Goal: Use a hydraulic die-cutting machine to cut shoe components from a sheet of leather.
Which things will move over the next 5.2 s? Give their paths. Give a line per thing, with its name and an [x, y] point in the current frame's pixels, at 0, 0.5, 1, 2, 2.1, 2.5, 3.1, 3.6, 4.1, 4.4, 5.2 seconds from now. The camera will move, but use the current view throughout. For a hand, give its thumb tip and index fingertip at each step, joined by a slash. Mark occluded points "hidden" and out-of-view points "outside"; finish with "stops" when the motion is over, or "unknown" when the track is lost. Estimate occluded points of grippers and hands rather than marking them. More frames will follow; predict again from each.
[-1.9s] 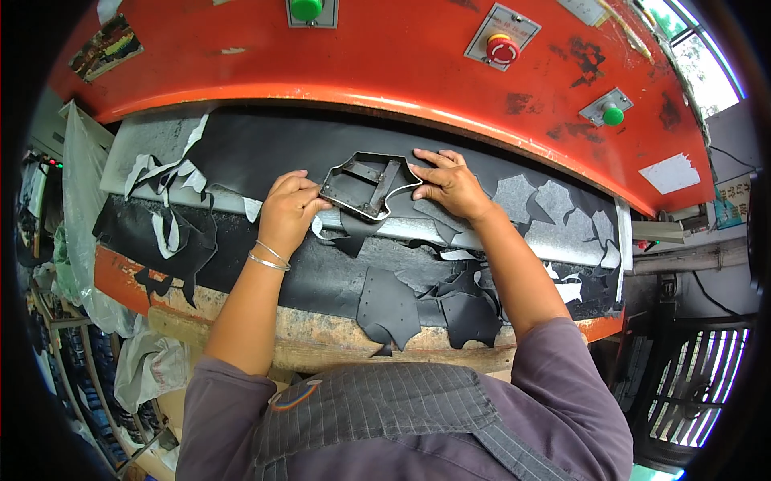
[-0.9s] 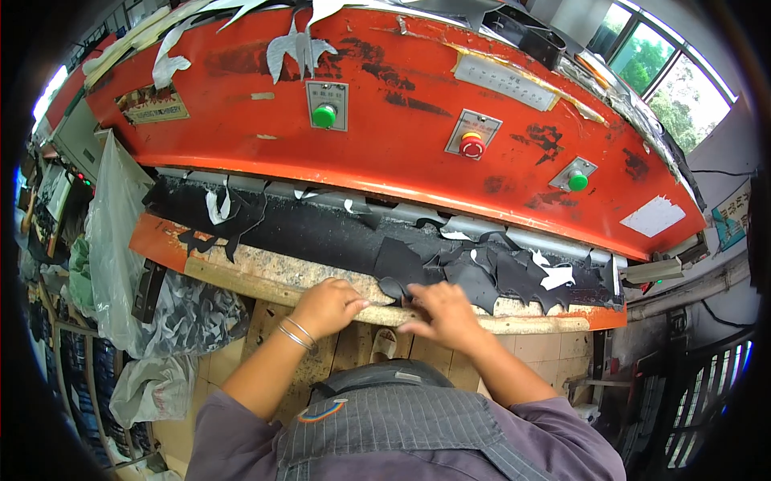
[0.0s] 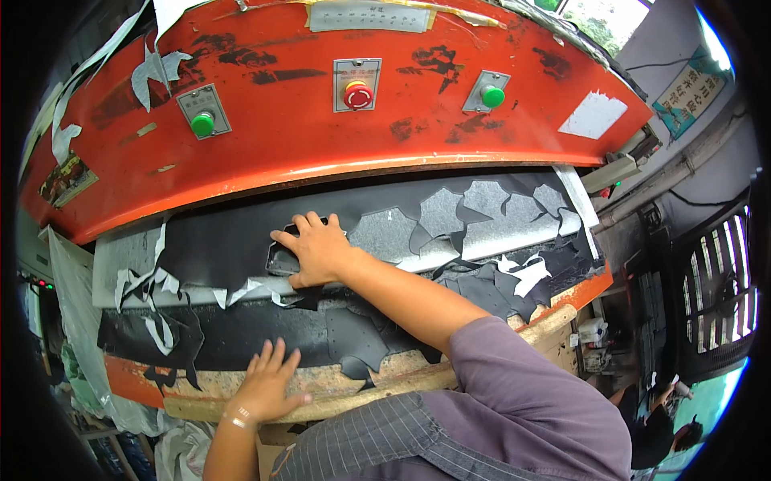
metal cutting die: [293, 253] [300, 347] [255, 372] [236, 258] [229, 263] [244, 255] [232, 264] [232, 264] [232, 264] [232, 264] [237, 290]
sliding press table with wooden handle: [337, 339] [267, 359] [267, 359] [267, 359] [267, 359] [267, 359] [267, 359] [267, 359] [281, 359] [254, 355] [174, 364]
tangled leather scrap strip: [160, 334] [160, 334] [160, 334] [160, 334] [160, 334] [160, 334] [160, 334] [160, 334] [160, 334] [160, 334] [127, 360]
left hand: [296, 386]/[285, 342] [341, 351]/[321, 299] [298, 381]/[253, 339] [259, 343]/[236, 315] [247, 312]/[225, 289] [245, 277]/[230, 268] [232, 282]/[214, 270] [204, 196]/[199, 213] [247, 393]/[243, 396] [249, 386]/[245, 387] [153, 379]/[139, 358]
right hand: [297, 287]/[280, 231] [326, 357]/[333, 316] [276, 363]/[292, 342] [258, 276]/[269, 230] [261, 270]/[258, 215] [296, 243]/[287, 216] [297, 238]/[294, 196] [562, 92]/[593, 97] [411, 193]/[419, 158] [244, 285]/[233, 239] [245, 314]/[262, 280]

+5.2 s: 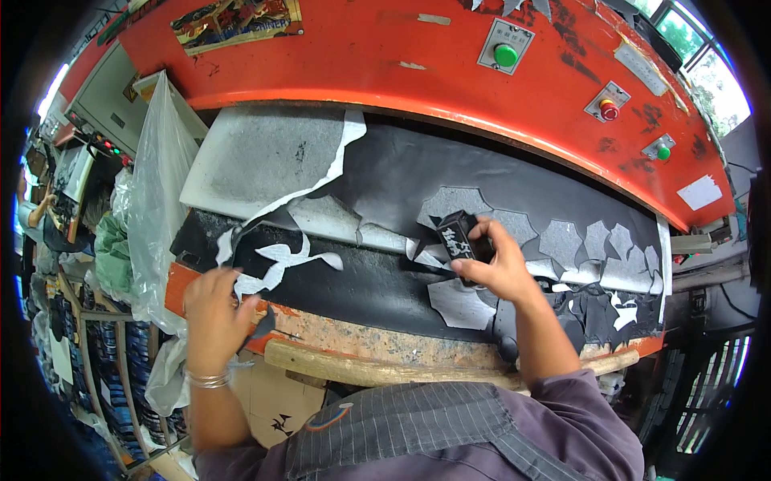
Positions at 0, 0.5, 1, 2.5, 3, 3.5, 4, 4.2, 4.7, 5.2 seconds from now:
metal cutting die: [461, 240] [439, 316] [374, 196] [396, 201] [379, 197] [365, 194] [353, 191] [361, 192] [420, 284] [630, 267]
sliding press table with wooden handle: [404, 307] [404, 307] [404, 307] [404, 307] [404, 307] [417, 306] [413, 306] [453, 308] stops
cut leather shoe piece: hidden [421, 319] [403, 323] stops
cut leather shoe piece: hidden hidden hidden hidden hidden hidden hidden hidden [433, 266] [490, 292]
left hand: [266, 309]/[251, 279] [432, 325]/[431, 284] [364, 232]/[353, 217] [374, 203]/[363, 187] [554, 224]/[522, 233] [396, 356]/[384, 359] [384, 313]/[379, 289] [362, 274]/[345, 241] [408, 283]/[414, 283] [468, 220]/[456, 206]
right hand: [455, 265]/[471, 237] [438, 330]/[436, 299] [383, 224]/[398, 180] [608, 199]/[623, 181] [701, 212]/[701, 218] [439, 281]/[456, 231] [364, 223]/[371, 174] [365, 227]/[372, 183] [431, 310]/[432, 282] [621, 265]/[624, 269]

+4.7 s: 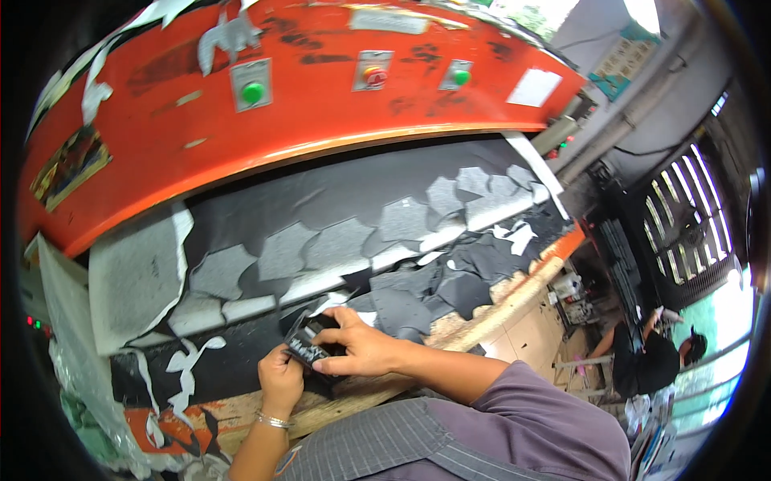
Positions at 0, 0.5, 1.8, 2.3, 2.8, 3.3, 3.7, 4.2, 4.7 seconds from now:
metal cutting die: [313, 344] [522, 203] [541, 232] [536, 227] [532, 230] [510, 184] [491, 177] [495, 175] [497, 173]
large black leather sheet: [343, 198] [343, 198] [418, 184] [457, 167] stops
cut leather shoe piece: [301, 331] [380, 319] stops
left hand: [299, 351]/[304, 348] [315, 269]/[304, 259] [315, 242]/[318, 262] [456, 189]/[451, 191] [535, 221]/[537, 202] [513, 201]/[504, 187] [501, 189]/[487, 177] stops
right hand: [322, 369]/[315, 341] [510, 207]/[518, 208] [554, 198]/[557, 196] [544, 241]/[548, 214] [554, 237]/[542, 215] [539, 188]/[520, 171] [517, 180]/[509, 160] [519, 174]/[513, 162] [517, 168]/[507, 150]

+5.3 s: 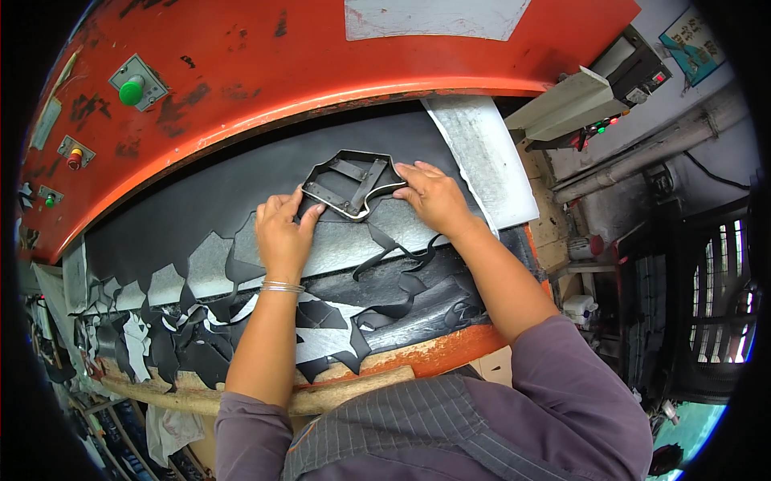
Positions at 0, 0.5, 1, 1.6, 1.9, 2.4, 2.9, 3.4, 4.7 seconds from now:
metal cutting die: [352, 183] [330, 194] [398, 153] [410, 145] [406, 148] [410, 151] [422, 160] hidden [404, 147]
left hand: [319, 208]/[300, 189] [305, 212]/[293, 192] [306, 209]/[299, 194] [317, 203]/[309, 183] [356, 167]/[351, 123] [360, 173]/[365, 130] [279, 205]/[274, 175] [52, 280]/[45, 278] [376, 213]/[367, 181]
right hand: [396, 192]/[399, 168] [324, 175]/[315, 168] [431, 144]/[434, 135] [423, 139]/[435, 106] [423, 193]/[450, 138] [430, 201]/[444, 149] [455, 201]/[491, 157] [89, 250]/[83, 211] [403, 176]/[428, 146]

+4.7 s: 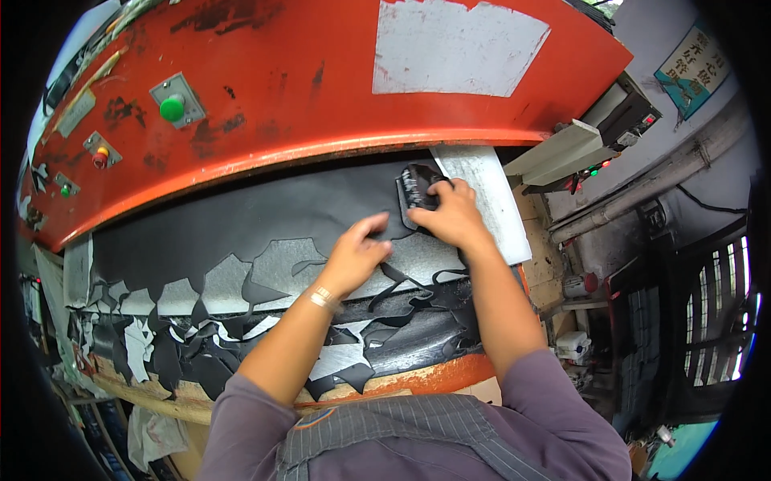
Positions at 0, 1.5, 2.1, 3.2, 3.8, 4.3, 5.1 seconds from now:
metal cutting die: [419, 192] [362, 219] [368, 219] hidden [356, 228] [382, 265] [328, 388]
sliding press table with wooden handle: [271, 355] [271, 355] [271, 355] [255, 360] [266, 360] stops
left hand: [392, 249]/[385, 220] [324, 245]/[315, 232] [330, 258]/[315, 228] [257, 406]/[256, 400] [299, 392]/[295, 391] [392, 315]/[357, 239] [304, 368]/[324, 326]
right hand: [417, 218]/[439, 192] [391, 236]/[398, 183] [390, 247]/[413, 191] [331, 430]/[335, 402] [359, 317]/[356, 294] [389, 292]/[401, 283] [327, 354]/[310, 334]

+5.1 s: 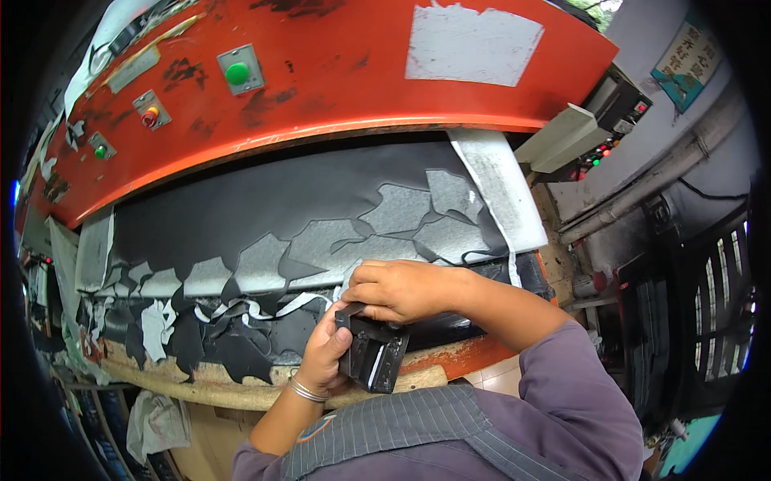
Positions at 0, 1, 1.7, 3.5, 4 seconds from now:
metal cutting die: [372, 350] [345, 177] [360, 172] [359, 188] [381, 193]
left hand: [347, 332]/[361, 298] [337, 232]/[304, 197] [371, 208]/[319, 173] [343, 353]/[336, 356] [336, 221]/[338, 217]
right hand: [367, 322]/[350, 303] [376, 167]/[388, 172] [387, 182]/[389, 161] [336, 275]/[359, 246] [377, 204]/[377, 204]

